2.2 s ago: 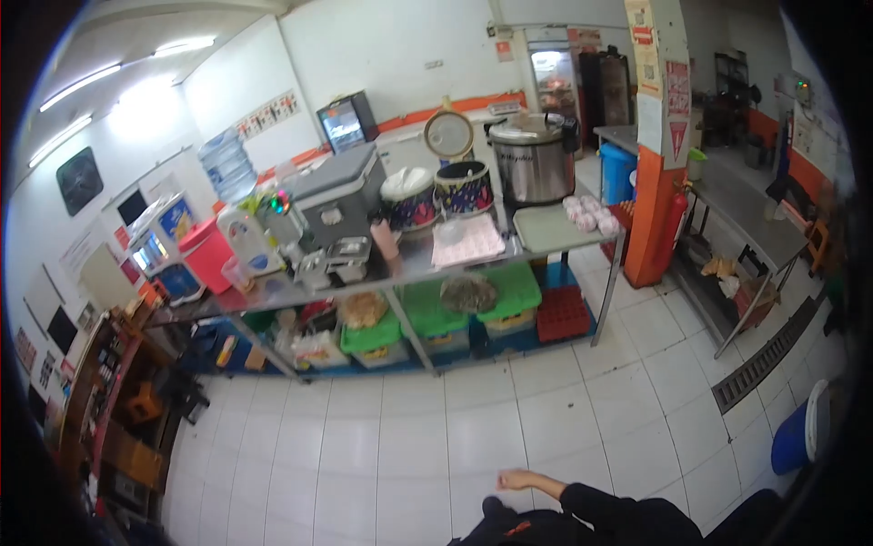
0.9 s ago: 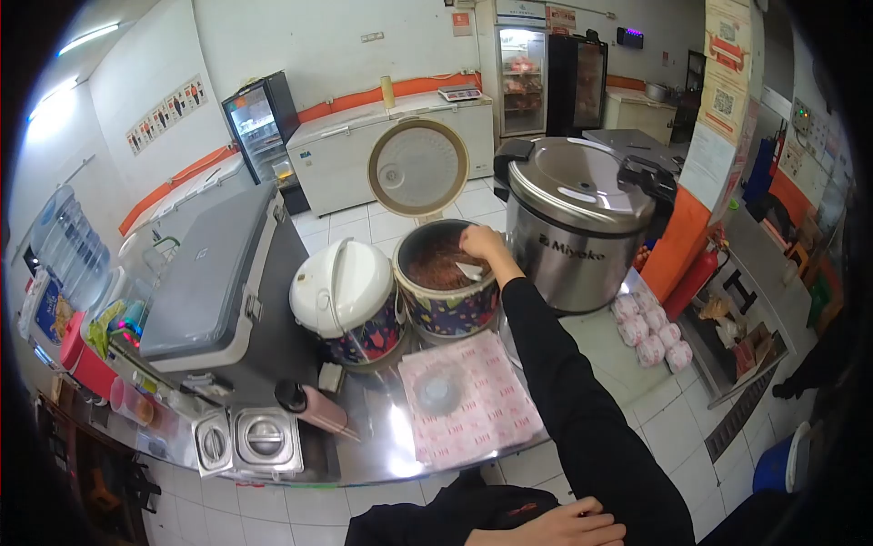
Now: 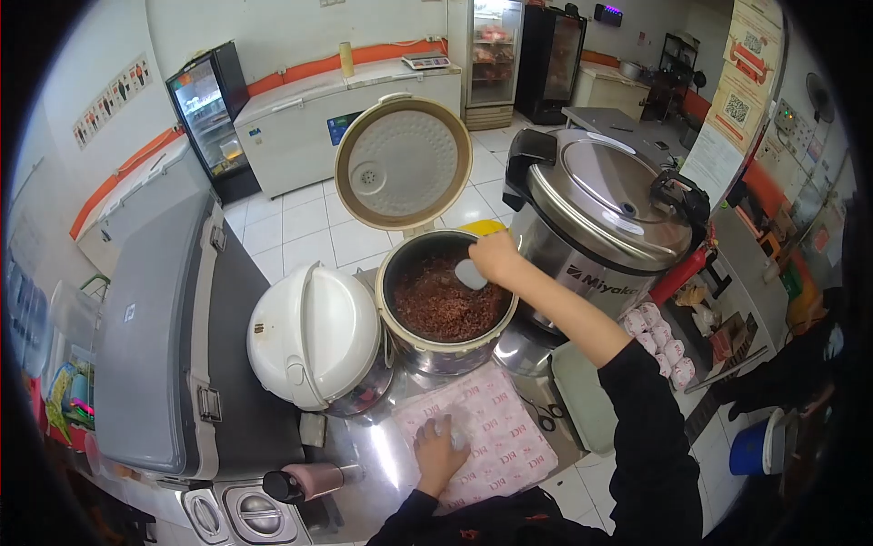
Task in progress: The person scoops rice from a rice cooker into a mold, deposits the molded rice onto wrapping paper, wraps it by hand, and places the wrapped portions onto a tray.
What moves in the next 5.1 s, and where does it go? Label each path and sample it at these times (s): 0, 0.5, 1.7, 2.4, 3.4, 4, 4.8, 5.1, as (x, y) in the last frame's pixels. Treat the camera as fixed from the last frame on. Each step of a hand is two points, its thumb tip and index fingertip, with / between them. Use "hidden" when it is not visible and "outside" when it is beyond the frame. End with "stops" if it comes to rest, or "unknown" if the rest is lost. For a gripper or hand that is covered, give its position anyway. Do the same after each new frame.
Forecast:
white plastic rice paddle: (472, 272) (459, 280) hidden (453, 273) (460, 290) (470, 254) (451, 261) (442, 265)
small white bowl mold: (447, 433) (416, 392) hidden (443, 420) (427, 387) (403, 323) (428, 278) (429, 277)
molded red rice portion: hidden hidden hidden hidden hidden hidden (441, 261) (423, 268)
left hand: (469, 443)/(445, 417) (380, 394)/(404, 374) (558, 387)/(552, 356) (472, 434)/(449, 400) (392, 388)/(411, 366) (364, 324)/(387, 305) (394, 271)/(428, 254) (394, 268)/(423, 249)
right hand: (482, 270)/(482, 265) (470, 269)/(468, 266) (450, 285)/(454, 281) (454, 252)/(459, 253) (456, 299)/(454, 297) (469, 251)/(471, 251) (468, 232)/(466, 229) (487, 299)/(481, 282)

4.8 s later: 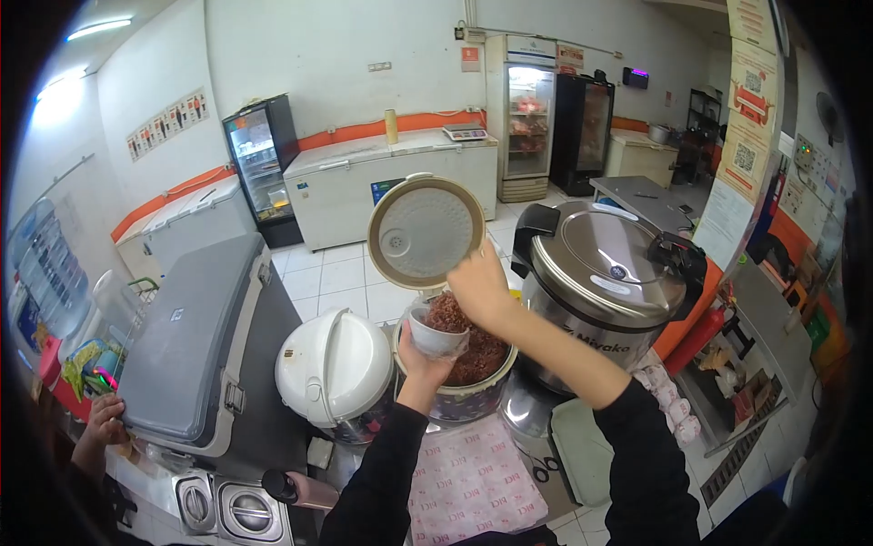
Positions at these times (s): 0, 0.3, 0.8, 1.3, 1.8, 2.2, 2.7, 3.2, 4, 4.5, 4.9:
white plastic rice paddle: (457, 317) (443, 318) (451, 349) (457, 350) (455, 311) (437, 335) (453, 300) (424, 341) (434, 330) (469, 343) (467, 350)
small white bowl mold: (436, 329) (439, 328) (398, 351) (384, 358) (433, 340) (440, 336) (428, 336) (434, 344) (436, 347) (475, 456) (458, 474)
molded red rice portion: (446, 314) (434, 319) (414, 336) (397, 343) (454, 318) (454, 315) (451, 322) (454, 333) (451, 344) (457, 426) (460, 480)
left hand: (405, 318)/(436, 308) (406, 316)/(433, 304) (372, 347)/(395, 325) (354, 352)/(382, 327) (404, 325)/(429, 313) (420, 311)/(445, 304) (405, 318)/(432, 309) (407, 319)/(434, 311) (403, 334)/(436, 319) (484, 460)/(466, 437) (461, 474)/(445, 453)
right hand: (465, 289)/(464, 287) (479, 347)/(475, 332) (474, 327)/(474, 326) (478, 336)/(470, 337) (502, 311)/(500, 306) (497, 352)/(489, 335) (503, 310)/(499, 302) (484, 323)/(493, 339) (489, 308)/(496, 322) (497, 348)/(491, 332) (519, 500)/(514, 493)

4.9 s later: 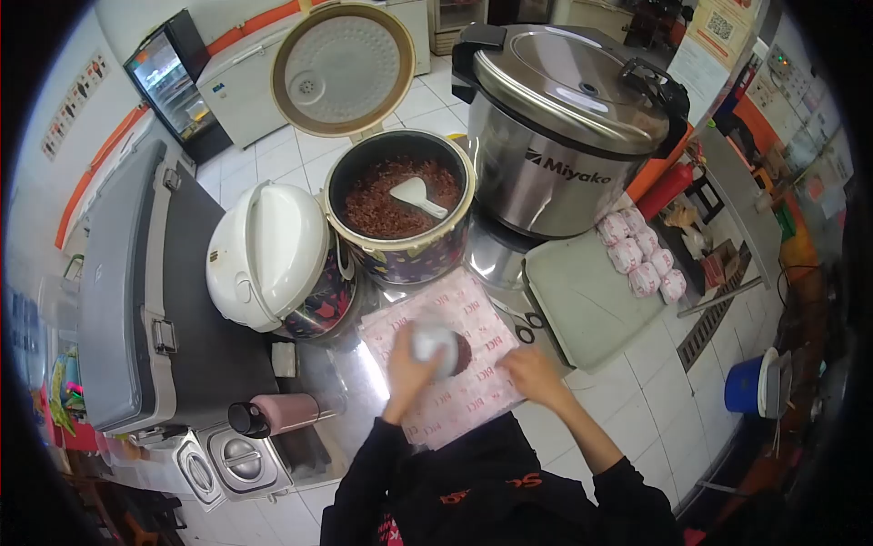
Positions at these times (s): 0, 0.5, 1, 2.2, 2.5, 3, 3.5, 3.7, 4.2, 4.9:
small white bowl mold: (434, 348) (316, 371) stops
pink printed wrapping paper sheet: (447, 359) (446, 358) (442, 361) (445, 378) (448, 378) (449, 371) (445, 374) (445, 368) (436, 367) (445, 378)
left hand: (437, 350)/(413, 326) (419, 405)/(401, 370) (403, 430)/(416, 419) (387, 410)/(388, 395) (346, 427)/(339, 413) (408, 419)/(398, 399) (440, 415)/(436, 391) (469, 414)/(464, 379) (469, 409)/(463, 375) (455, 404)/(446, 378)
right hand: (509, 371)/(502, 364) (488, 395)/(487, 389) (514, 389)/(506, 382) (513, 400)/(508, 397) (497, 361)/(497, 362) (501, 358)/(499, 358) (489, 345)/(489, 346) (502, 364)/(497, 340) (433, 331)/(425, 318) (456, 380)/(453, 376)

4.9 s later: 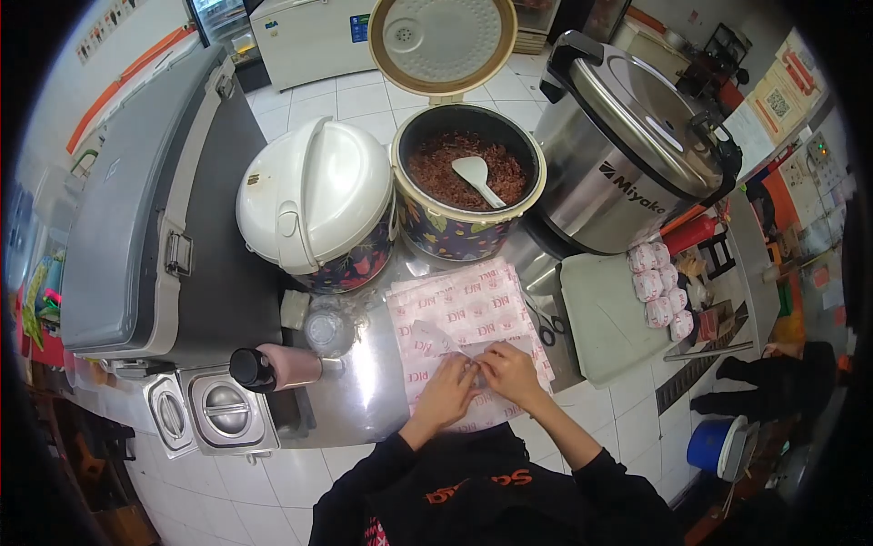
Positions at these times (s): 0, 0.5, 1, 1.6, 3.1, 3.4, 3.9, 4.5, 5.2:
pink printed wrapping paper sheet: (468, 363) (458, 368) (464, 366) (465, 365) (658, 342) (664, 342) (667, 340) stops
left hand: (474, 391)/(472, 363) (403, 353)/(405, 348) (466, 397)/(474, 370) (432, 388)/(434, 376) (663, 342)/(656, 323) (668, 340)/(662, 327) (649, 298)/(632, 285) (656, 331)/(644, 311) (368, 340)/(335, 315)
right hand: (483, 367)/(482, 362) (485, 373)/(481, 366) (488, 377)/(482, 367) (503, 369)/(498, 361) (666, 351)/(666, 340) (674, 346)/(675, 339) (673, 340)/(678, 343) (667, 348)/(680, 339) (510, 179)/(510, 172)

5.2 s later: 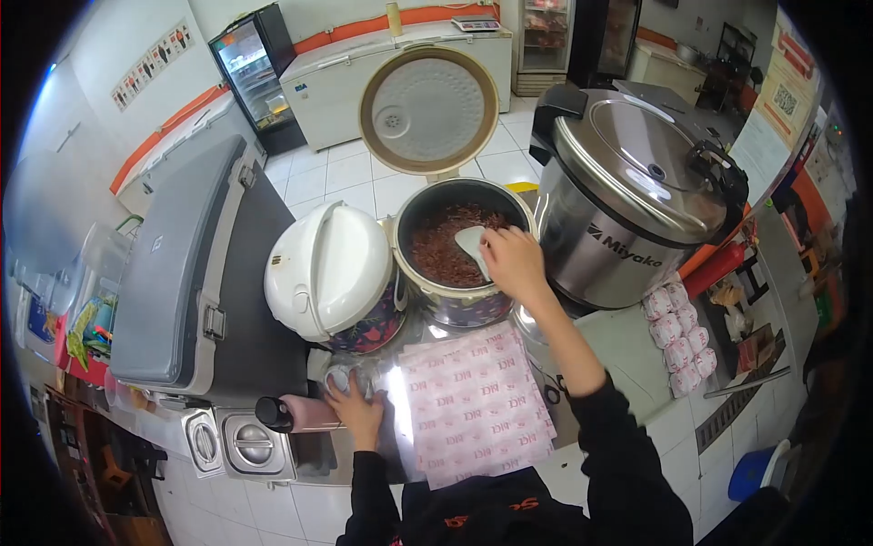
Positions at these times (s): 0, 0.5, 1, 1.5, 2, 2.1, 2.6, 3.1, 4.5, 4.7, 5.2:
white plastic rice paddle: (473, 244) (469, 213) (477, 224) (479, 209) (466, 231) (451, 200) (460, 225) (481, 236) (493, 197) (481, 184) (447, 168)
small white bowl mold: (346, 382) (356, 377) (403, 388) (401, 398) (390, 411) (392, 409) (402, 394) (433, 337) (417, 263) (436, 229) (450, 212)
left hand: (380, 395)/(350, 373) (370, 381)/(336, 370) (366, 390)/(378, 380) (367, 405)/(379, 393) (355, 417)/(368, 396) (356, 414)/(374, 394) (358, 397)/(382, 376) (390, 336)/(414, 319) (380, 253)/(402, 243) (411, 214)/(429, 207) (410, 196)/(447, 188)
right hand: (490, 256)/(491, 248) (473, 209)/(476, 208) (488, 215)/(480, 214) (483, 203)/(486, 202) (471, 216)/(470, 211) (462, 205)/(465, 202) (470, 223)/(477, 222) (474, 216)/(478, 214) (483, 188)/(487, 191) (471, 168)/(474, 170) (466, 163)/(468, 163)

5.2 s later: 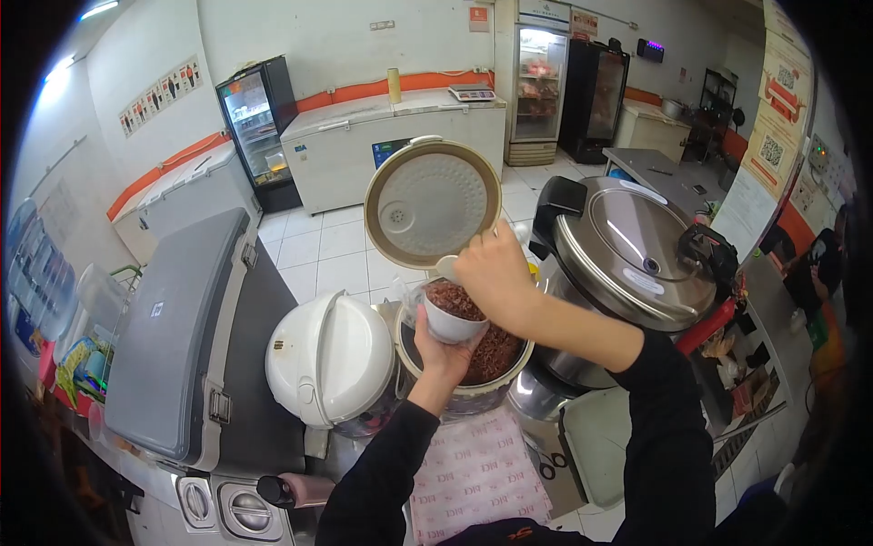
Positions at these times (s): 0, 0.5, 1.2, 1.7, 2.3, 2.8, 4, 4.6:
white plastic rice paddle: (450, 268) (477, 284) (462, 275) (466, 348) (482, 296) (465, 320) (447, 334) (488, 337)
small white bowl mold: (453, 313) (451, 313) (422, 324) (357, 409) (447, 335) (450, 326) (439, 343) (483, 469)
molded red rice portion: (454, 299) (454, 305) (424, 320) (359, 407) (455, 325) (442, 307) (440, 320) hidden
left hand: (417, 302)/(452, 291) (414, 301)/(449, 289) (382, 317)/(418, 300) (320, 398)/(356, 380) (413, 317)/(448, 310) (421, 301)/(450, 299) (399, 321)/(441, 309) (481, 477)/(460, 452)
right hand: (475, 277)/(475, 276) (515, 323)/(504, 302) (504, 296)/(493, 285) (471, 344)/(466, 339) (504, 303)/(506, 297) (501, 356)/(501, 346) (478, 316)/(490, 334) (506, 346)/(497, 319)

